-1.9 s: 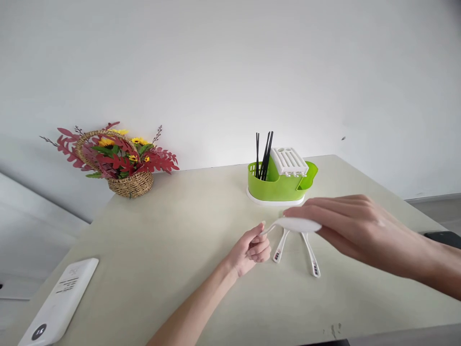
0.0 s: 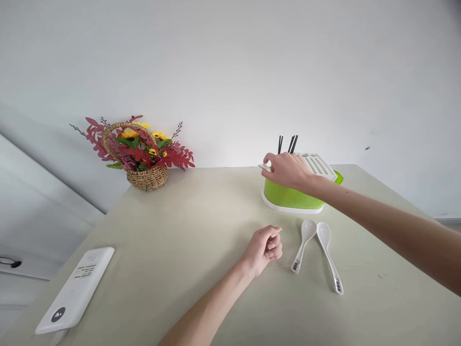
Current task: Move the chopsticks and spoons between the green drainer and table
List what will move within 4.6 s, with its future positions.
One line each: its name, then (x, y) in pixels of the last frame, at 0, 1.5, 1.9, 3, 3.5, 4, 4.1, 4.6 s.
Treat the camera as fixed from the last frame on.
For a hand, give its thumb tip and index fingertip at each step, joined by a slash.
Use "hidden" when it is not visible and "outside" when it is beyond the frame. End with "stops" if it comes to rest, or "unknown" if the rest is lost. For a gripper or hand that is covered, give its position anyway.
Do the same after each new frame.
white plastic spoon: (266, 168) (276, 164) stops
white plastic spoon: (329, 256) (329, 256) (329, 256) (328, 260) (330, 260) (316, 267) (314, 268) (307, 268)
left hand: (282, 230)/(271, 240) (286, 229)/(273, 238) (296, 233)/(280, 242) (308, 244)/(291, 250) (308, 245)/(292, 251) (317, 252)/(300, 265) (319, 258)/(300, 271) (315, 261)/(294, 273)
right hand: (266, 170)/(266, 164) (341, 236)/(337, 235) (331, 230)/(331, 227) (327, 230)/(324, 237) (335, 231)/(329, 240) (326, 239)/(318, 251) (325, 240)/(317, 251) (320, 244)/(314, 255)

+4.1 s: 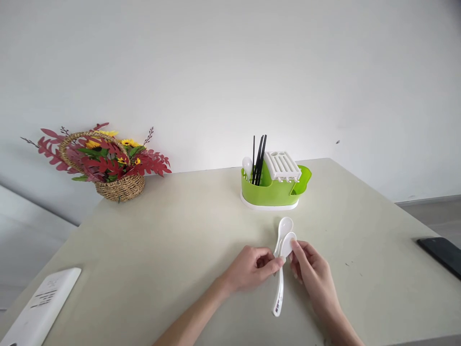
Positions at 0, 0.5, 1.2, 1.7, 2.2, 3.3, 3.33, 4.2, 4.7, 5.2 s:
white plastic spoon: (282, 270) (274, 272) (264, 248) (263, 158) (245, 164) (242, 178) (243, 178) (241, 174) stops
left hand: (284, 261)/(269, 274) (281, 264)/(263, 278) (261, 238)/(270, 264) (248, 223)/(262, 247) (244, 222)/(262, 249) (245, 224)/(265, 252) (246, 224)/(265, 252) (250, 226)/(265, 254) stops
right hand: (292, 241)/(288, 252) (287, 245)/(284, 256) (269, 234)/(260, 240) (261, 159)/(266, 163) (246, 170)/(254, 172) (241, 186)/(256, 187) (241, 187)/(256, 187) (254, 183)/(252, 184) (287, 227)/(279, 228) (299, 237)/(275, 229)

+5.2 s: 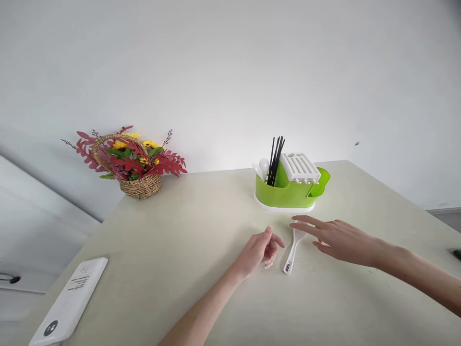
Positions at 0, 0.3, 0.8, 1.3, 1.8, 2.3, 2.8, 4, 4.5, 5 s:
white plastic spoon: (294, 247) (292, 246) (294, 247) (299, 252) (300, 250) (293, 207) (283, 231) (295, 178) (284, 159) (280, 168)
left hand: (271, 226)/(283, 251) (271, 226)/(283, 252) (271, 225)/(283, 252) (273, 227)/(283, 252) (271, 226)/(283, 252) (279, 232)/(284, 252) (266, 222)/(276, 236) (255, 219)/(270, 236) (257, 219)/(270, 236) (258, 221)/(271, 237)
right hand: (317, 238)/(291, 229) (316, 237)/(291, 230) (315, 236)/(296, 232) (313, 236)/(303, 237) (308, 235)/(300, 235) (300, 215)/(301, 227) (295, 236)/(299, 244) (324, 183)/(310, 181) (301, 157)/(298, 159) (283, 166)/(284, 169)

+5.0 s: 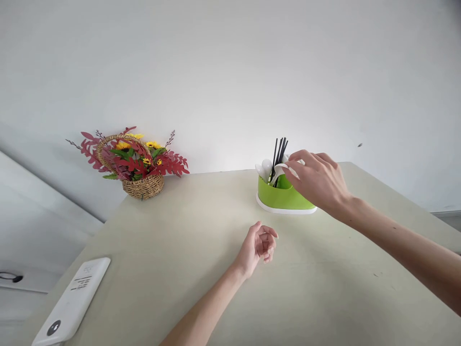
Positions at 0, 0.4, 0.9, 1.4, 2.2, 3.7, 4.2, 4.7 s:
white plastic spoon: (267, 168) (267, 168) (267, 168) (267, 168) (300, 162) (319, 158) stops
white plastic spoon: (261, 173) (261, 173) (261, 173) (261, 173) (297, 165) (316, 162) stops
white plastic spoon: (283, 169) (279, 173) (272, 182) (272, 183) (316, 176) (338, 173) stops
green and white utensil drainer: (290, 191) (290, 191) (290, 191) (291, 190) (324, 182) (344, 178) stops
bunch of black chopsticks: (278, 161) (278, 161) (278, 161) (278, 161) (311, 154) (331, 151) stops
left hand: (261, 222)/(274, 239) (262, 221)/(274, 237) (267, 224)/(275, 238) (270, 226)/(274, 238) (273, 227)/(274, 238) (277, 231)/(276, 241) stops
right hand: (287, 167)/(288, 170) (280, 173)/(282, 177) (274, 180)/(275, 181) (275, 187)/(278, 165) (316, 178)/(322, 151) (274, 237)/(267, 218) (273, 231)/(265, 214) (273, 228)/(266, 214)

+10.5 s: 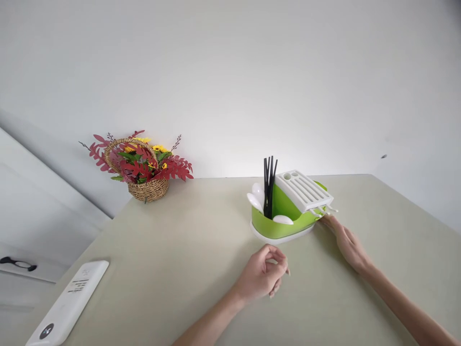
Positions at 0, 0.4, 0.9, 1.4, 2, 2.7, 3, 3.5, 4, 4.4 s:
white plastic spoon: (255, 203) (245, 205) (245, 205) (244, 203) (242, 196) (246, 198) (246, 197) (250, 197) hidden hidden
white plastic spoon: (283, 220) (272, 224) (271, 224) (269, 223) (256, 216) (256, 216) (256, 213) stops
green and white utensil drainer: (289, 211) (280, 213) (281, 211) (281, 211) (283, 214) (291, 219) (294, 220) (301, 219) (307, 220) (312, 220)
bunch of black chopsticks: (269, 187) (260, 190) (261, 189) (261, 189) (263, 184) (272, 186) (274, 188) (281, 188) (269, 185) (279, 188)
left hand: (291, 264)/(283, 264) (291, 272)/(290, 264) (285, 267)/(285, 257) (280, 266)/(281, 254) (277, 264)/(276, 249) (255, 245)/(253, 253) (238, 220)/(240, 225) (227, 156)/(231, 154) (258, 138)/(258, 147) (283, 157)/(277, 159)
right hand: (332, 216)/(316, 214) (322, 226)/(308, 220) (318, 233)/(316, 216) (314, 239)/(311, 216) (311, 244)/(308, 225) (315, 242)/(309, 225) (318, 242)/(310, 224) (317, 241)/(308, 223) stops

